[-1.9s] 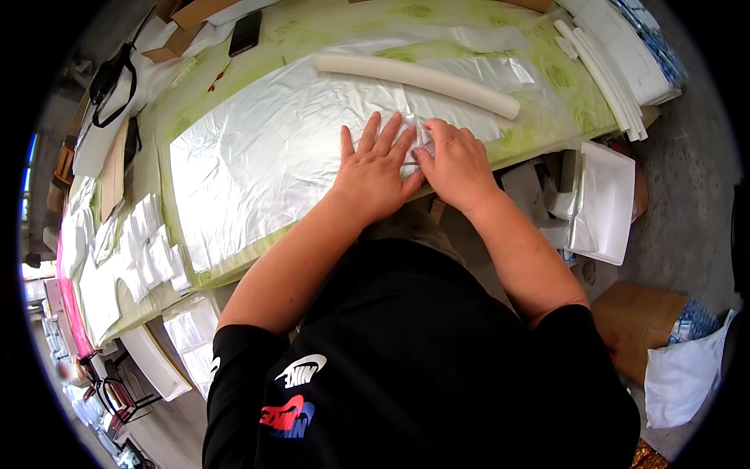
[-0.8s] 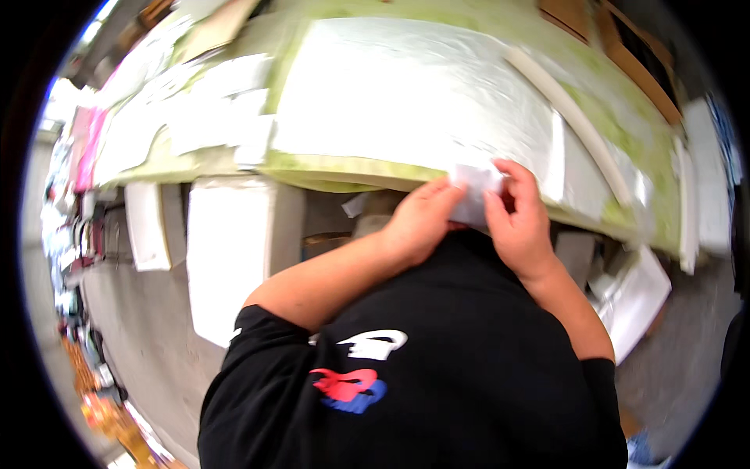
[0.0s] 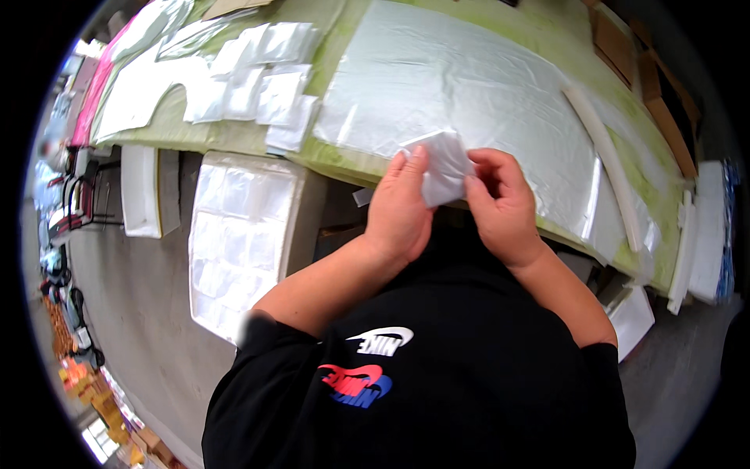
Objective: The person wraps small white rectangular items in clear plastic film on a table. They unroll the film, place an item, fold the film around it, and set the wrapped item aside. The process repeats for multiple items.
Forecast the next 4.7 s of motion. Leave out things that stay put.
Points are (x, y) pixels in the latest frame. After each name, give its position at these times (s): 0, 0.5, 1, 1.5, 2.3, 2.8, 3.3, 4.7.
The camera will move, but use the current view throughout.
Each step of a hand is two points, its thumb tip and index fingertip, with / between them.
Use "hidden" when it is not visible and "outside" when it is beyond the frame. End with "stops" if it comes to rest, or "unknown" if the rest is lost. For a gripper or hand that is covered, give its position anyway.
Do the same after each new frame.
white foam tube: (611, 162) (611, 162) (611, 162) (611, 162) (611, 162) (605, 153) (628, 178) (599, 198)
small folded white plastic bag: (441, 168) (429, 167) (233, 193) (263, 186) hidden hidden hidden hidden
left hand: (413, 148)/(433, 141) (418, 171)/(404, 156) (217, 200)/(214, 183) (270, 198)/(273, 180) (329, 208)/(331, 190) (466, 155)/(487, 135) (503, 156)/(514, 117) (560, 205)/(574, 156)
right hand: (466, 182)/(469, 157) (451, 167)/(459, 137) (470, 197)/(468, 184) (473, 209)/(472, 201) (605, 239)/(624, 220) (614, 209)/(627, 189) (615, 237)/(628, 217) (615, 211)/(628, 202)

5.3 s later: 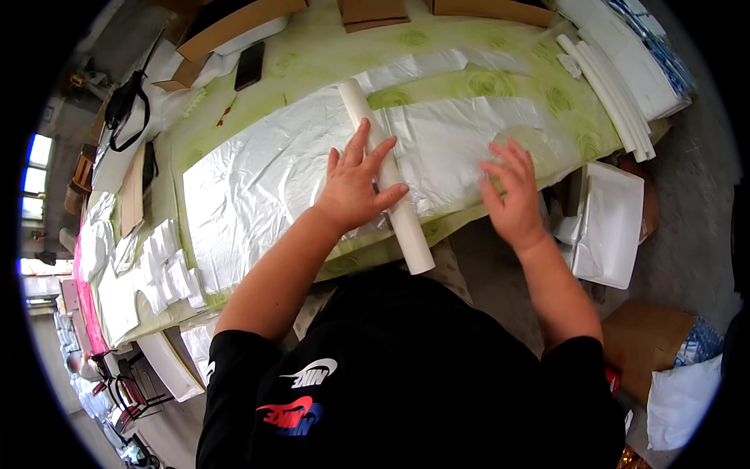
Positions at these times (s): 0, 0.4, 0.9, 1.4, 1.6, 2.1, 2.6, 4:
translucent white plastic bag: (328, 182) (328, 182) (342, 175) (337, 168) (335, 170) (332, 170) (332, 175) (330, 184)
left hand: (400, 190)/(389, 140) (437, 181)/(437, 148) (461, 172)/(454, 166) (458, 162)/(450, 160) (461, 171)/(455, 159) (455, 167)/(446, 165) (450, 156)/(442, 153) (276, 170)/(264, 142)
right hand: (484, 182)/(482, 167) (488, 204)/(491, 187) (499, 224)/(505, 209) (477, 187)/(493, 163) (470, 175)/(486, 148) (487, 202)/(491, 184) (462, 179)/(457, 163) (527, 112)/(535, 99)

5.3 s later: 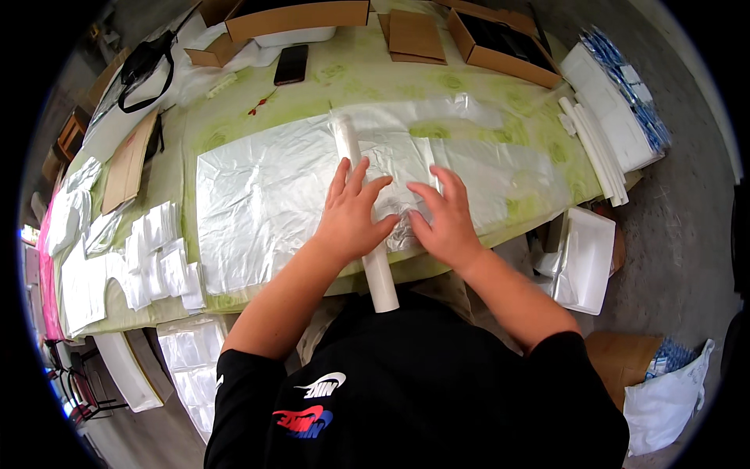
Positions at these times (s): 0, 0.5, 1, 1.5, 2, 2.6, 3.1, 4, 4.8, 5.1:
white foam tube: (364, 209) (351, 211) (349, 212) (344, 218) (320, 218) (225, 230) (208, 224) (359, 188) (381, 211) (429, 251)
translucent white plastic bag: (316, 205) (320, 201) (318, 204) (282, 213) (282, 190) (223, 222) (205, 216) (357, 182) (375, 202) (374, 196)
left hand: (389, 217)/(384, 179) (364, 224)/(358, 183) (359, 222)/(356, 181) (335, 238)/(305, 210) (310, 220)/(319, 207) (259, 225)/(223, 192) (209, 202)/(192, 195) (365, 163)/(327, 132) (328, 126)/(324, 130) (325, 129)/(319, 129)
right hand: (413, 215)/(413, 186) (476, 118)/(499, 106) (422, 147)/(431, 119) (335, 245)/(321, 213) (337, 281)/(329, 274) (350, 302)/(344, 298) (370, 291)/(364, 284) (380, 276)/(381, 215) (421, 295)/(420, 234) (481, 334)/(474, 279)

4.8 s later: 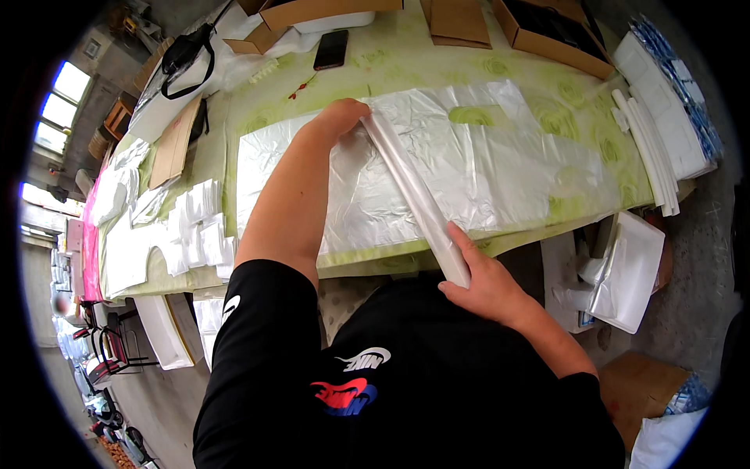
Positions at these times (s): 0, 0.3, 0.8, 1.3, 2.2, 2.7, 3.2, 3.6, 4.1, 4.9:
white foam tube: (420, 197) (464, 243) (513, 306) (440, 186) (467, 138) stops
translucent white plastic bag: (412, 188) (418, 181) (417, 185) (409, 205) (406, 188) (406, 179) (427, 220) (427, 204) (421, 225) (414, 200)
left hand: (370, 110)/(367, 113) (368, 113)/(363, 112) (383, 120)/(374, 93) (396, 261)/(425, 232) (403, 228)/(376, 166) (417, 223)/(411, 169) (406, 258)/(433, 229) (410, 218)/(413, 203) (397, 230)/(414, 211) (394, 213)/(389, 184)
right hand: (448, 288)/(453, 225) (505, 337)/(507, 277) (542, 366)/(542, 338) (514, 218)/(509, 185) (419, 215)/(420, 206) (416, 186)/(425, 175) (456, 251)/(447, 228) (447, 221)/(447, 212) (444, 224)/(437, 217) (437, 211)/(441, 210)

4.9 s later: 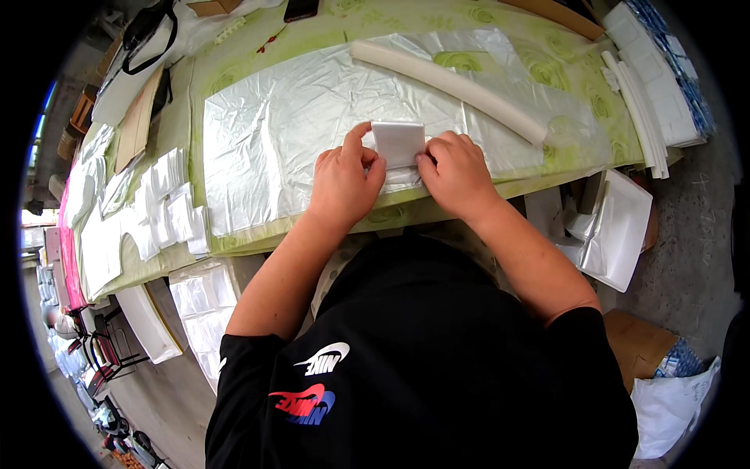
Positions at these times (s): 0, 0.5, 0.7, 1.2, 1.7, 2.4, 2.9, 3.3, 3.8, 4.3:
white foam tube: (454, 84) (454, 84) (454, 84) (454, 84) (454, 84) (454, 84) (463, 96) (441, 130) (421, 128) (421, 128)
translucent white plastic bag: (398, 148) (406, 154) (400, 152) (371, 230) (231, 218) (184, 206) hidden hidden hidden hidden
translucent white plastic bag: (357, 117) (357, 117) (357, 117) (357, 117) (357, 117) (357, 117) (357, 117) (357, 117) (374, 119) (374, 116)
left hand: (377, 163)/(371, 132) (396, 171)/(402, 130) (400, 189)/(403, 153) (363, 225)/(370, 215) (220, 225)/(209, 210) (192, 211)/(187, 197) (261, 190)/(256, 168) (473, 146)/(488, 120) (506, 147)/(498, 136) (501, 133)/(495, 123)
right hand: (424, 159)/(429, 158) (424, 158)/(426, 139) (423, 161)/(413, 123) (381, 223)/(370, 197) (367, 205)/(360, 195) (395, 178)/(389, 166) (500, 165)/(511, 133) (465, 207)/(483, 173) (497, 224)/(501, 203) (537, 115)/(544, 90)

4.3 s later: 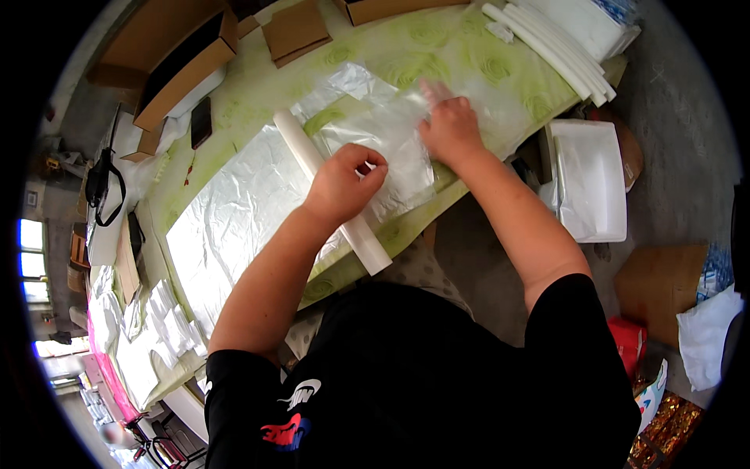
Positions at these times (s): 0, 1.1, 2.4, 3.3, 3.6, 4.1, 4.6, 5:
white foam tube: (333, 190) (333, 190) (298, 221) (288, 233) (288, 230) (261, 249) (228, 272) (206, 288)
translucent white plastic bag: (299, 193) (307, 210) (282, 217) (272, 226) (265, 225) (248, 230) (238, 252) (212, 268)
left hand: (382, 171)/(377, 162) (270, 215)/(257, 193) (302, 243)/(288, 215) (284, 269)/(262, 241) (277, 268)/(252, 245) (236, 262)/(239, 248) (215, 294)/(206, 276) (211, 281)/(183, 268)
right hand: (428, 122)/(422, 93) (413, 193)/(403, 177) (309, 212)/(289, 194) (302, 167)/(300, 141) (275, 222)/(254, 195) (269, 308)/(258, 307) (281, 330)/(269, 333) (297, 324)/(284, 327)

